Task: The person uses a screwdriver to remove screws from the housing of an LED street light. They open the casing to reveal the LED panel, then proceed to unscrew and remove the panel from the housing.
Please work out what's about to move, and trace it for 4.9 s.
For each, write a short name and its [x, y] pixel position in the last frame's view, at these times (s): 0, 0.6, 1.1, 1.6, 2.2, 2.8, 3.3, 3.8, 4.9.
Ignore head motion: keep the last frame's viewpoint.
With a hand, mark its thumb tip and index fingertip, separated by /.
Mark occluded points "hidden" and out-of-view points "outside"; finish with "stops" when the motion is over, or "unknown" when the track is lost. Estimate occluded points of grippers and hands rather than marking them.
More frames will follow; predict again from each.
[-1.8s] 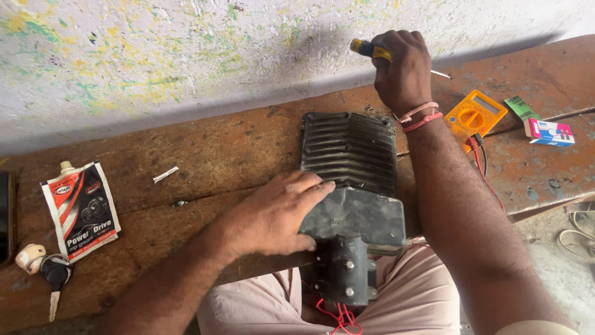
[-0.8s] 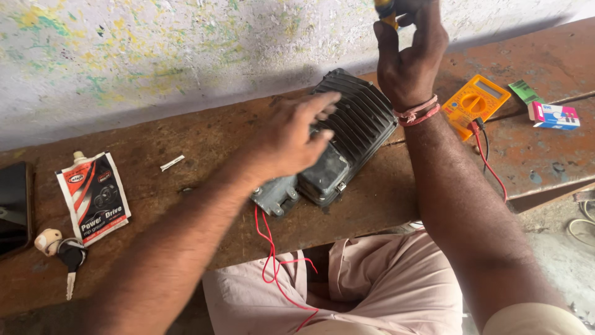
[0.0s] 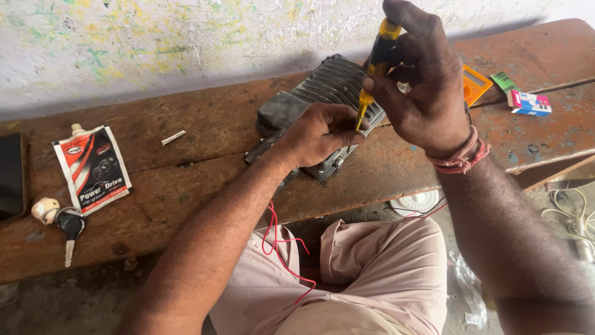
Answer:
yellow and black screwdriver: [369, 88] [359, 103] [353, 106] [350, 108] [356, 115] [352, 121] [352, 104] [360, 101] [367, 102]
left hand: [363, 141]/[367, 129] [357, 142]/[358, 136] [352, 148]/[356, 143] [353, 151]/[357, 146] [359, 142]/[359, 140] [363, 146]/[357, 143] [362, 142]/[358, 140] [362, 141]/[356, 133] [362, 140]/[365, 128]
right hand: [365, 77]/[395, 13] [355, 98]/[391, 36] [368, 67]/[366, 64] [370, 25]/[358, 75] [408, 42]/[364, 75] [382, 41]/[362, 79] [402, 60]/[365, 84] [398, 61]/[376, 54] [402, 54]/[362, 60]

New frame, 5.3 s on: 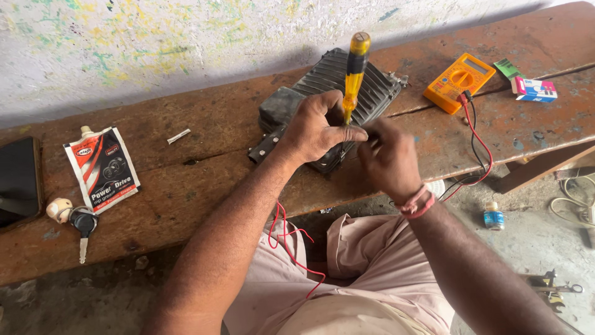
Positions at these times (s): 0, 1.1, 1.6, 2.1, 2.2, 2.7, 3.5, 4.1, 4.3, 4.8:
grey LED street light housing: [321, 93] [327, 111] [323, 110] [322, 111] [323, 111] [325, 110] [325, 110] [325, 110] [329, 110] [331, 111]
yellow and black screwdriver: [351, 93] [233, 138] [242, 131] stops
small metal clip: [337, 153] [337, 153] [337, 153] [337, 153] [337, 153] [353, 142] [351, 142] [406, 108] stops
left hand: [364, 138]/[343, 123] [239, 152]/[218, 143] [295, 186]/[279, 111] [292, 183]/[274, 119] [293, 182]/[274, 119] [301, 181]/[279, 118] [301, 183]/[279, 121] [305, 187]/[280, 124] [308, 169]/[274, 123] [304, 113]/[268, 91]
right hand: [361, 142]/[359, 128] [342, 158]/[349, 153] [342, 157]/[348, 151] [353, 147]/[359, 143] [367, 138]/[366, 135] [364, 133]/[361, 135] [350, 147]/[358, 137] [405, 111]/[403, 92] [400, 110]/[404, 91] [326, 167]/[360, 125]

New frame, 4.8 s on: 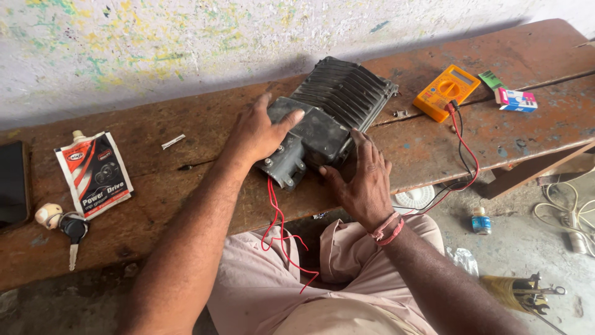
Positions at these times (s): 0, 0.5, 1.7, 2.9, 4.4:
grey LED street light housing: [327, 114] [321, 124] [344, 130] [298, 101] [298, 101]
yellow and black screwdriver: [244, 131] [244, 131] [237, 146] [313, 94] [285, 102]
left hand: [301, 116]/[266, 94] [302, 138]/[261, 116] [243, 158]/[226, 146] [324, 125]/[331, 114] [321, 136]/[330, 127]
right hand: [323, 169]/[356, 128] [332, 172]/[357, 129] [387, 123]/[389, 109] [342, 93]/[354, 44] [306, 91]/[298, 71]

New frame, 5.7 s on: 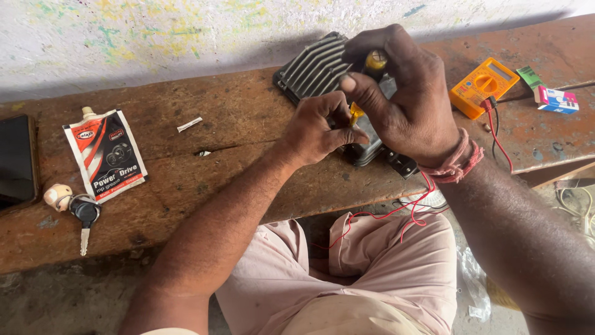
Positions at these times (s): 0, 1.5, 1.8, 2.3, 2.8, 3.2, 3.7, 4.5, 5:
grey LED street light housing: [346, 93] [346, 93] [346, 93] [346, 93] [346, 93] [346, 93] [346, 93] [378, 96] [372, 96]
yellow and black screwdriver: [359, 104] [356, 85] [360, 81] [358, 87] [368, 89] [494, 95] [453, 127] [469, 116] [469, 116]
left hand: [368, 142]/[348, 125] [362, 129]/[358, 114] [367, 130]/[360, 111] [369, 127]/[357, 108] [364, 140]/[354, 111] [343, 96]/[336, 95] [341, 95]/[332, 101] [332, 119]/[323, 129] [344, 128]/[356, 138]
right hand: [340, 80]/[352, 53] [340, 94]/[350, 67] [344, 91]/[358, 72] [344, 99]/[358, 78] [358, 100]/[366, 78] [494, 103]/[498, 90] [455, 153]/[445, 134] [412, 167]/[435, 112] [414, 167]/[436, 108]

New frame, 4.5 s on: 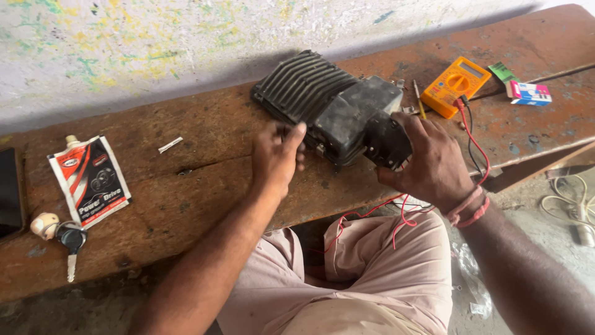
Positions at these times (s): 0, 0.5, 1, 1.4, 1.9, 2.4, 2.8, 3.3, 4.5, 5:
grey LED street light housing: [335, 105] [334, 105] [329, 107] [330, 107] [326, 101] [333, 105] [331, 106] [332, 107] [254, 136] [237, 150]
small metal clip: [320, 147] [316, 143] [300, 125] [295, 121] [361, 145] [403, 90] [391, 93] stops
left hand: [303, 129]/[297, 138] [315, 136]/[329, 145] [298, 127]/[299, 135] [298, 126]/[295, 123] [354, 147]/[358, 131] [283, 87]/[270, 75] [285, 82]/[256, 62] [291, 84]/[269, 71] [171, 64]/[209, 56] [184, 74]/[214, 77]
right hand: [382, 169]/[396, 114] [382, 169]/[395, 111] [374, 176]/[388, 120] [370, 174]/[387, 117] [364, 157]/[367, 141] [406, 87]/[413, 71] [372, 167]/[408, 121] [370, 174]/[399, 125] [309, 262]/[304, 250] [319, 183]/[345, 149]

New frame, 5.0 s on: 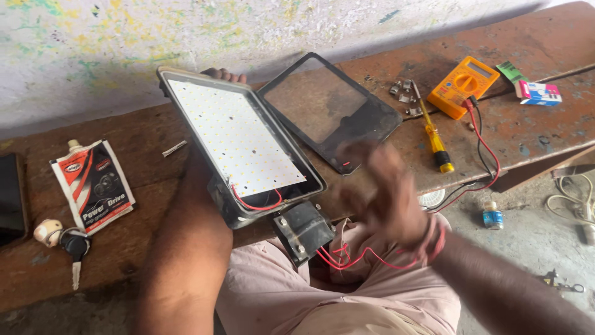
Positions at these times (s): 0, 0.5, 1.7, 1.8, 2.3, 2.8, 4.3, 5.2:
grey LED street light housing: [246, 154] [238, 163] [239, 161] [236, 162] [239, 157] [239, 160] [270, 135] [325, 88]
black-bordered glass cover: [330, 112] [316, 115] [333, 114] [333, 111] [547, 25] [573, 86] [511, 83] [511, 83]
left hand: [193, 78]/[224, 81] [189, 76]/[222, 79] [187, 73]/[222, 75] [187, 73]/[223, 74] [190, 75]/[225, 76] [193, 73]/[230, 74] [189, 60]/[230, 54] [283, 100]/[293, 79]
right hand: [336, 192]/[363, 157] [330, 158]/[357, 92] [360, 111]/[378, 101] [361, 105]/[373, 104] outside outside [311, 100]/[304, 108] [396, 56]/[367, 60]

